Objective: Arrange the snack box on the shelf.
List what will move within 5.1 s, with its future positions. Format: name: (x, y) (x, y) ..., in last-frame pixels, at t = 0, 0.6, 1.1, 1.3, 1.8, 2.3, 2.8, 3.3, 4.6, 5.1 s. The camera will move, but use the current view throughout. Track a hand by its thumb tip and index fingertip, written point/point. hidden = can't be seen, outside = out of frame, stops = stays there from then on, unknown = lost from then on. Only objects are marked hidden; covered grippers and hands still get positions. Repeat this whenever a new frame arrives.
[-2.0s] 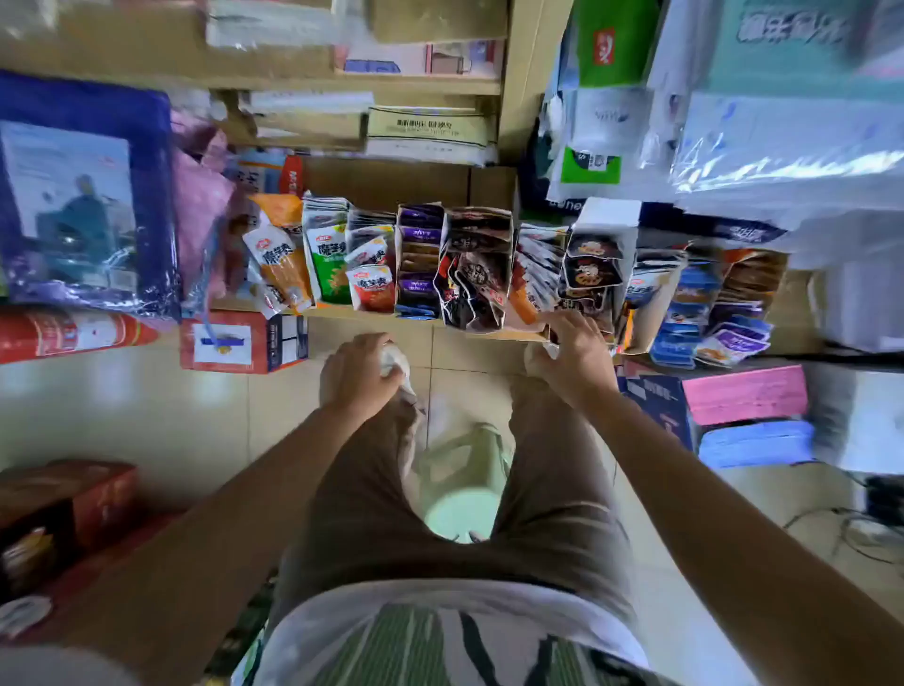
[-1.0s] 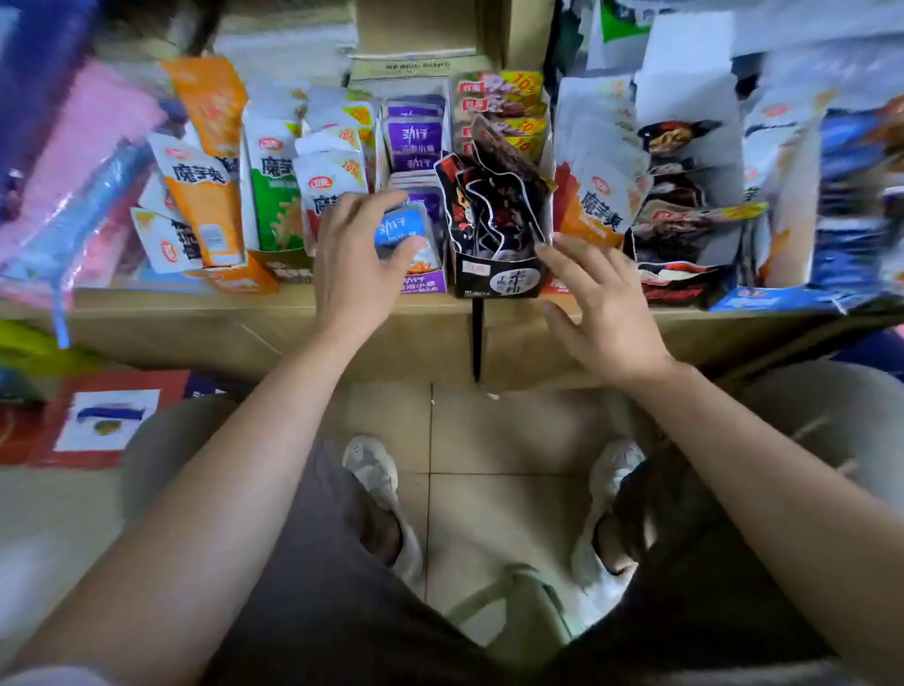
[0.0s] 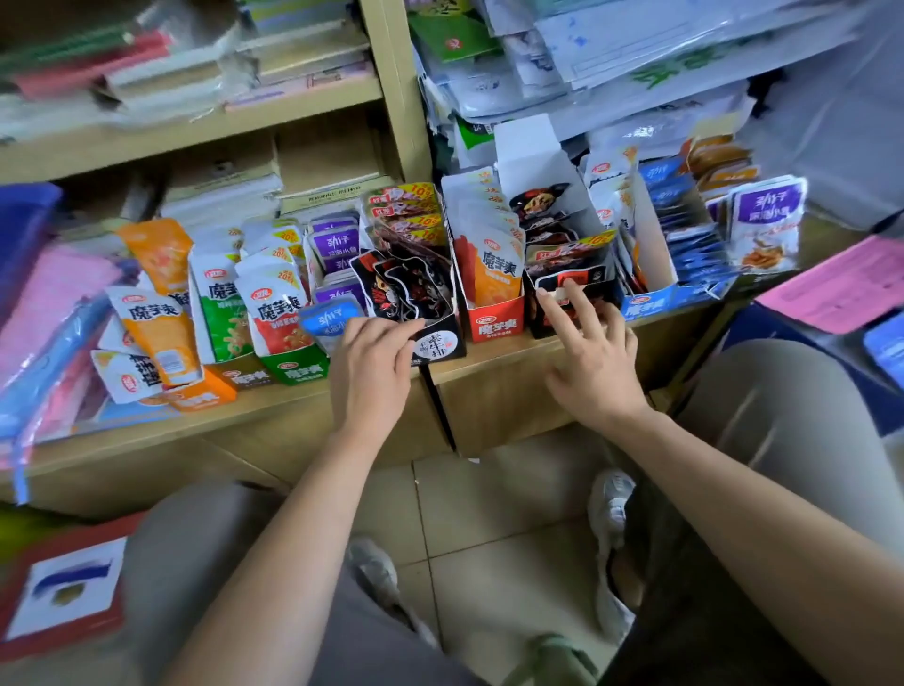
red snack box: (487, 262) (487, 262) (512, 292) (514, 291) (524, 287) (547, 250) (460, 300) (449, 337) (398, 332) (341, 302)
purple and white snack box: (336, 276) (336, 276) (336, 276) (336, 276) (336, 276) (336, 276) (336, 276) (346, 331) (280, 407) (213, 445)
black snack box with round white label: (410, 279) (410, 279) (410, 279) (410, 279) (410, 279) (428, 277) (412, 281) (373, 291) stops
left hand: (407, 341)/(411, 317) (409, 341)/(415, 316) (357, 383)/(336, 352) (370, 387)/(349, 353) (417, 392)/(383, 343) (450, 405)/(436, 342) (381, 398)/(355, 354) (400, 378)/(318, 372) (308, 468)/(243, 465) (253, 507)/(178, 512)
right hand: (558, 370)/(547, 290) (510, 370)/(497, 297) (499, 374)/(544, 331) (494, 356)/(556, 322) (515, 345)/(555, 322) (540, 327)/(582, 294) (488, 379)/(516, 328) (481, 405)/(506, 352) (404, 385)/(448, 344) (352, 358)/(389, 312)

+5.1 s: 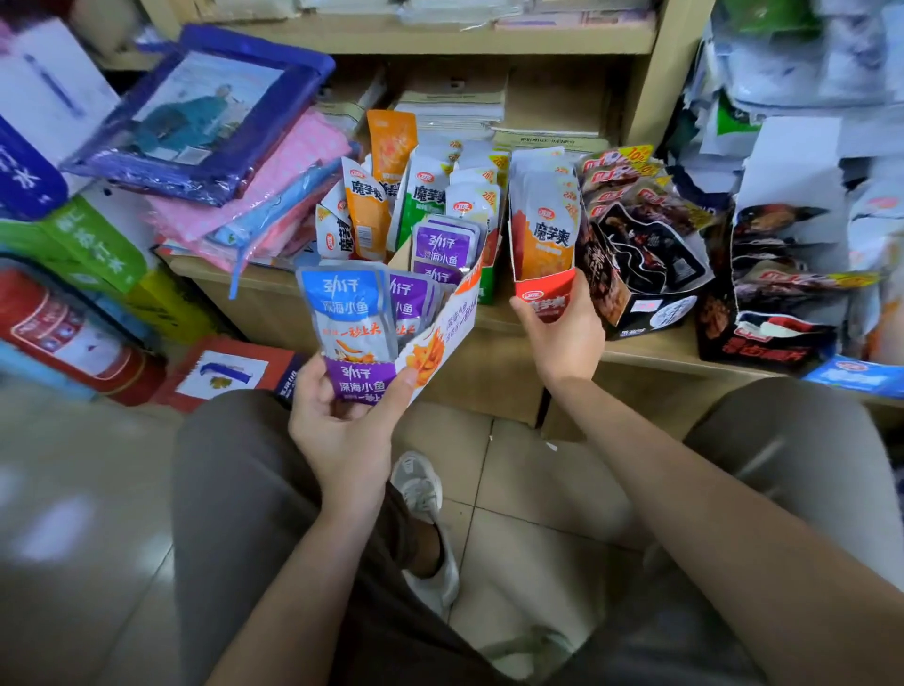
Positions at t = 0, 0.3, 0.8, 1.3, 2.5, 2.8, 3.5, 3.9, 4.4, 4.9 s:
purple and white snack box: (388, 314) (416, 309) (468, 311) (467, 310) (704, 314) (722, 315) outside outside outside outside
black snack box with round white label: (643, 248) (643, 248) (646, 247) (615, 242) (620, 232) stops
blue snack box: (869, 304) (869, 304) (869, 304) (869, 304) (877, 295) (879, 331) outside outside outside outside
left hand: (406, 376)/(350, 352) (421, 373)/(370, 349) (459, 379)/(410, 346) (460, 374)/(408, 342) (623, 383)/(559, 326) (628, 384)/(568, 326) (799, 447)/(746, 378) (891, 418)/(802, 363) (869, 396)/(802, 341) (843, 447)/(855, 368)
right hand: (514, 295)/(564, 269) (575, 320)/(604, 297) (587, 339)/(666, 304) (582, 340)/(630, 285) (791, 380)/(861, 355) (809, 391)/outside outside outside outside outside

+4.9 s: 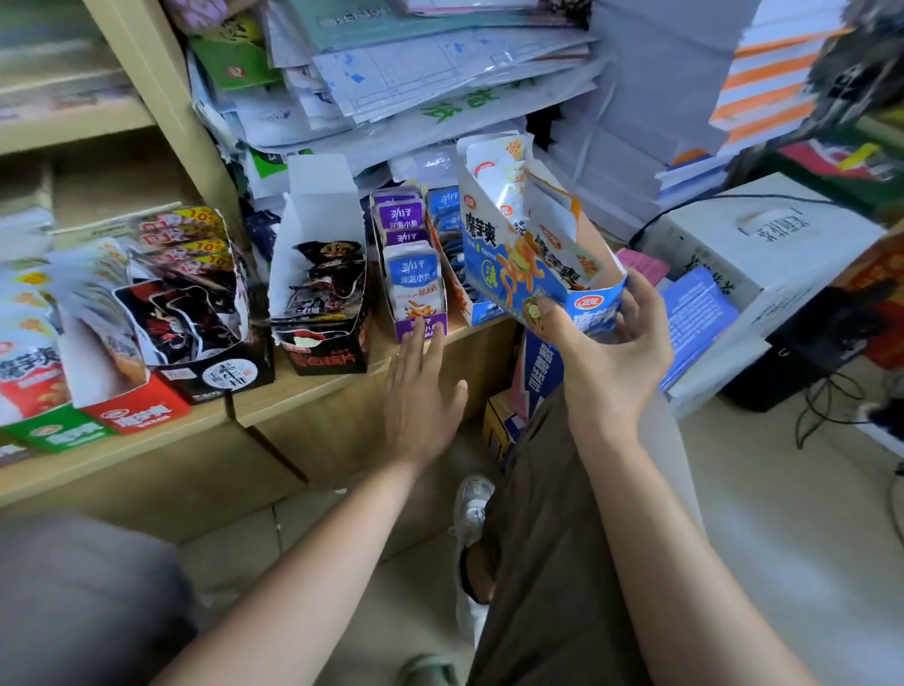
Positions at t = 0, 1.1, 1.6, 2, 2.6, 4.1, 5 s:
purple and white snack box: (410, 269) (387, 256) stops
black snack box with round white label: (195, 311) (195, 311) (197, 313) (224, 305) (274, 293) (292, 281) (292, 281)
blue snack box: (534, 243) (481, 274) (388, 306) (379, 303) (384, 300) (188, 351) (175, 309)
left hand: (463, 379)/(436, 321) (295, 408)/(234, 367) (256, 402)/(215, 351) (288, 401)/(264, 353) (293, 362)/(270, 345) (134, 436)/(106, 390) (161, 441)/(109, 393)
right hand: (549, 302)/(618, 279) (505, 337)/(569, 303) (424, 364)/(486, 318) (411, 357)/(476, 312) (412, 353)/(473, 316) (230, 429)/(249, 385) (255, 421)/(225, 358)

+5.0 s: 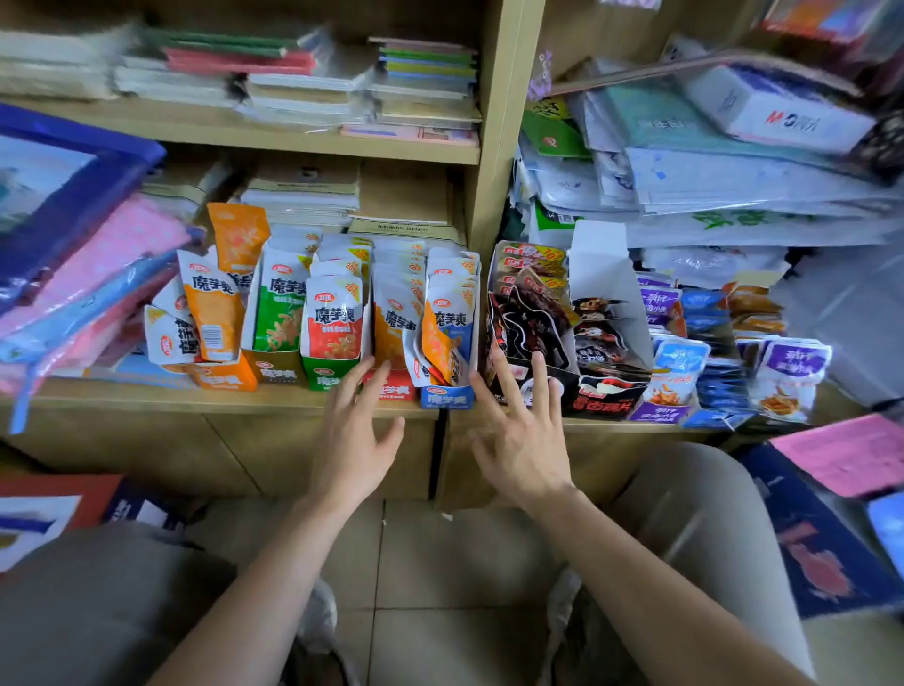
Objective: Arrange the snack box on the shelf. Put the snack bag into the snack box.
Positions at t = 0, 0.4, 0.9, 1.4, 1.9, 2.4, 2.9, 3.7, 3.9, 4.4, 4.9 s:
orange and white snack bag: (210, 307) (210, 307) (210, 307) (210, 307) (210, 307) (173, 271) (166, 266) (134, 267) (170, 278) (207, 296) (210, 263)
orange and white snack bag: (239, 238) (239, 238) (239, 238) (239, 238) (239, 238) (239, 238) (234, 260) (236, 245) (228, 281) (256, 311) (237, 261)
left hand: (401, 417)/(384, 363) (399, 429)/(388, 372) (266, 395)/(272, 376) (172, 402)/(174, 350) (205, 346)/(177, 312) (143, 295)/(145, 279) (139, 288)/(137, 271) (92, 280)/(90, 269) (135, 285)/(130, 272) (174, 302)/(185, 285) (203, 270)/(205, 255)
right hand: (476, 433)/(477, 370) (469, 446)/(471, 405) (374, 389)/(360, 352) (279, 381)/(261, 333) (280, 387)/(263, 358) (244, 293)/(237, 273) (240, 259)/(232, 223) (262, 254)/(253, 243) (245, 301)/(230, 293) (256, 307)/(256, 272) (250, 306)/(224, 267)

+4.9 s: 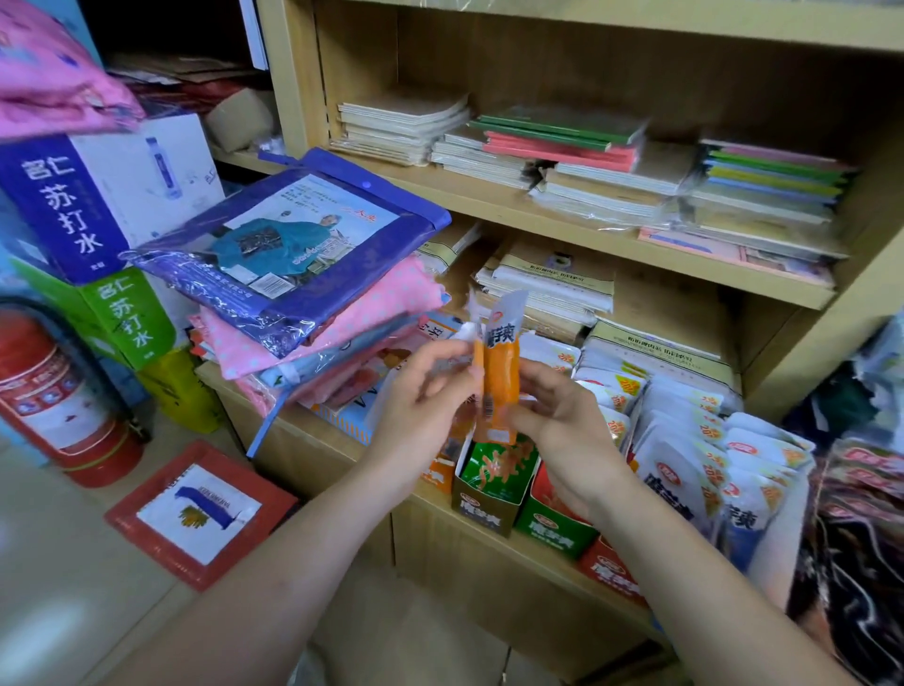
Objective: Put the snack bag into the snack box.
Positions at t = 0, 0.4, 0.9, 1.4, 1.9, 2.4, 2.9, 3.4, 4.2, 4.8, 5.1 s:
orange and white snack bag: (477, 361) (462, 376) (466, 352) (514, 340) (563, 307) (558, 317) (559, 321) (563, 303) (474, 338) (461, 372) (453, 379)
orange and white snack bag: (503, 365) (521, 367) (475, 349) (547, 318) (602, 280) (594, 289) (600, 289) (629, 271) (517, 322) (482, 363) (479, 369)
orange and white snack bag: hidden hidden hidden hidden (447, 412) (462, 403) (457, 402) (429, 406) (393, 401) (373, 372) (364, 359)
bunch of light green snack bags: hidden hidden hidden hidden hidden hidden hidden (453, 372) (411, 359) (397, 338) (386, 318)
left hand: (469, 368)/(477, 351) (476, 379)/(428, 342) (468, 363)/(457, 340) (467, 345)/(459, 311) (447, 387)/(446, 354) (469, 371)/(465, 341) (458, 358)/(457, 345) (427, 360)/(421, 358) (389, 354)/(381, 351) (376, 327)/(364, 331) (360, 316)/(348, 320)
right hand: (498, 419)/(491, 370) (517, 384)/(508, 367) (464, 419)/(464, 372) (524, 343)/(538, 348) (569, 306)/(583, 302) (565, 312)/(581, 310) (566, 316)/(583, 311) (573, 300)/(595, 287) (480, 329)/(499, 311) (456, 362)/(479, 309) (447, 368)/(462, 323)

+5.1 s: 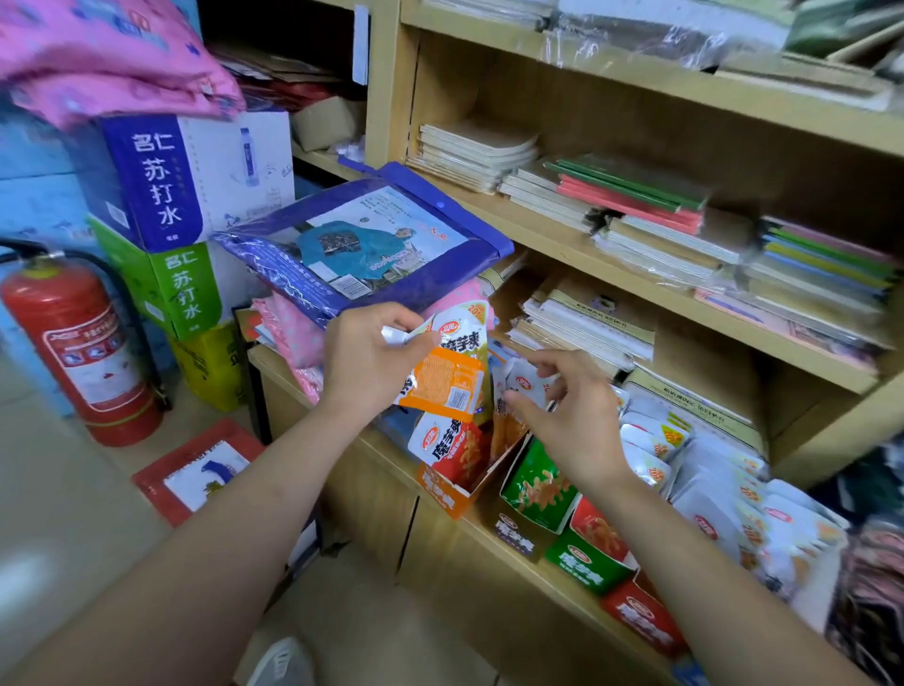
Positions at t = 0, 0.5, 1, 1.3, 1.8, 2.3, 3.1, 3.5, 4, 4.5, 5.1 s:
orange and white snack bag: (438, 372) (452, 353) (596, 301) (601, 393) (561, 339) (597, 457) (597, 457) (597, 457) (597, 457) (597, 457) hidden
bunch of light green snack bags: (462, 337) (485, 332) (606, 348) (601, 437) (623, 441) (628, 444) (808, 454) outside (858, 489) (783, 454) (726, 448)
red and white snack bag: (448, 447) (448, 447) (441, 446) (454, 450) (454, 450) (454, 450) (544, 393) (675, 494) (638, 505) stops
left hand: (438, 331)/(427, 333) (444, 326)/(432, 306) (440, 439)/(440, 411) (520, 380)/(499, 356) (491, 337)/(467, 325) (497, 363)/(491, 350) (526, 380)/(527, 371) (672, 493)/(670, 478) (708, 524)/(670, 483) (559, 401)/(577, 387) (575, 471)/(579, 382)
right hand: (509, 392)/(528, 352) (466, 375)/(476, 349) (594, 333)/(603, 333) (588, 412)/(601, 401) (601, 428)/(615, 416) (624, 421)/(645, 409) (802, 438)/(848, 425) outside (858, 476)/(861, 452) (794, 456)/(790, 424) (720, 439)/(739, 438)

